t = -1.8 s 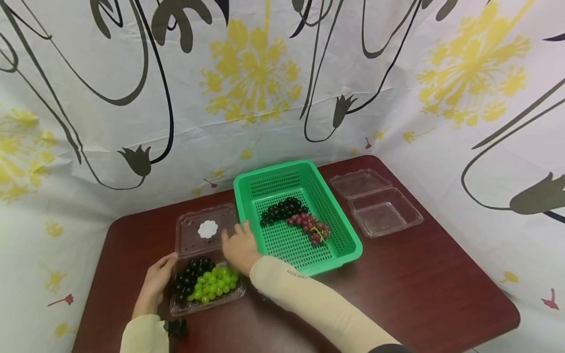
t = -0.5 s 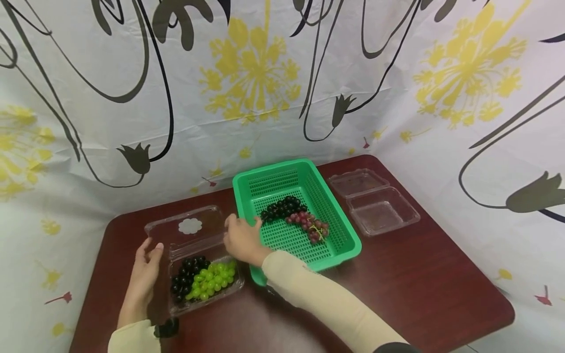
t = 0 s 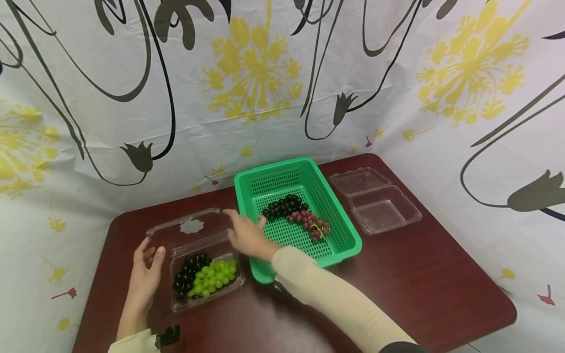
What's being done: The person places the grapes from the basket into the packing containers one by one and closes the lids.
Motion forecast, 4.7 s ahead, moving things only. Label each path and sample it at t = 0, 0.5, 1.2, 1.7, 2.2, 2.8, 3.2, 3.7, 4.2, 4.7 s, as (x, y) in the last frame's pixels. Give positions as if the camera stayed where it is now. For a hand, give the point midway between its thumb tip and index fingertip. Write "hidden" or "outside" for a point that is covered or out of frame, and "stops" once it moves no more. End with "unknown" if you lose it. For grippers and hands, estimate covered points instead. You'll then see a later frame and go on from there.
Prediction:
clear clamshell container with sticker: (200, 260) (202, 267) (203, 272) stops
left hand: (158, 243) (151, 258) (162, 281) (172, 293) (175, 296) (177, 300) stops
right hand: (231, 219) (230, 229) (234, 256) (239, 266) (245, 274) (245, 278) (245, 281) stops

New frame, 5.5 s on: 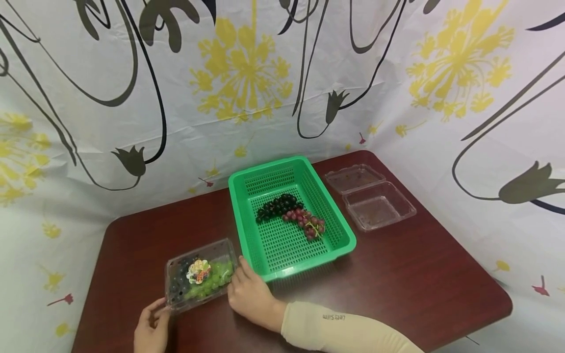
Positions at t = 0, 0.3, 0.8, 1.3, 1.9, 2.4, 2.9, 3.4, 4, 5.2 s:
bunch of red grapes: (305, 222) (305, 222) (305, 222) (305, 222) (305, 222) (305, 222) (298, 218) (297, 218) (298, 220) (294, 227)
left hand: (169, 305) (163, 305) (169, 290) (203, 281) (232, 271) (252, 270) (259, 275) stops
right hand: (241, 285) (236, 278) (242, 256) (263, 225) (295, 217) (308, 225) (310, 225) (310, 221) (310, 225) (312, 241)

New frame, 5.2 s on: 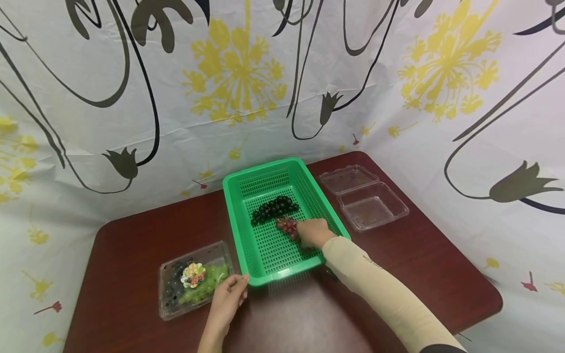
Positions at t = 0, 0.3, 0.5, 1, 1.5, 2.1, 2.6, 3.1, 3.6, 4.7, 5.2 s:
bunch of red grapes: (290, 228) (289, 228) (287, 227) (284, 226) (290, 209) (314, 187) (346, 186) (360, 198) (360, 206) (358, 211) (358, 212)
right hand: (308, 242) (304, 236) (301, 235) (296, 224) (306, 208) (332, 193) (362, 191) (376, 201) (374, 207) (371, 213) (371, 217)

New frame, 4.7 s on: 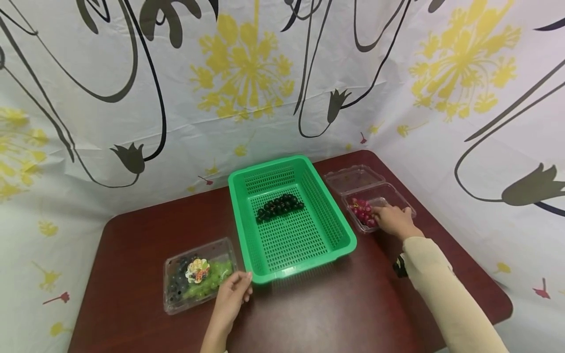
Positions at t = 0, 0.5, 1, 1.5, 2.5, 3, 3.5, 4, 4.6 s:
right hand: (378, 214) (377, 218) (383, 199) (367, 184) (321, 171) (300, 176) (288, 187) (283, 196) (281, 203)

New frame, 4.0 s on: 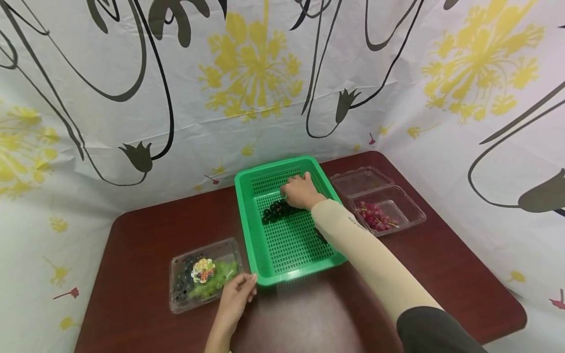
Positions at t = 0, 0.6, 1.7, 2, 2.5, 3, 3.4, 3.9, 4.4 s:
right hand: (289, 197) (287, 204) (284, 208) (285, 210) stops

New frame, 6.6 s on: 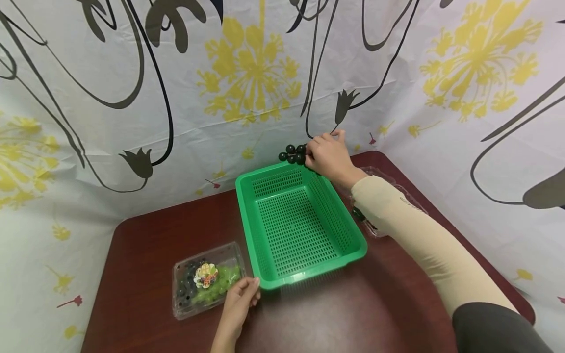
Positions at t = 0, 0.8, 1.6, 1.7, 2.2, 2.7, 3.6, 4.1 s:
bunch of black grapes: (300, 155) (344, 152) (378, 165) (381, 168) (391, 183) (393, 193) (385, 202) (383, 204)
right hand: (314, 154) (357, 150) (393, 165) (396, 169) (406, 183) (407, 193) (399, 204) (397, 203)

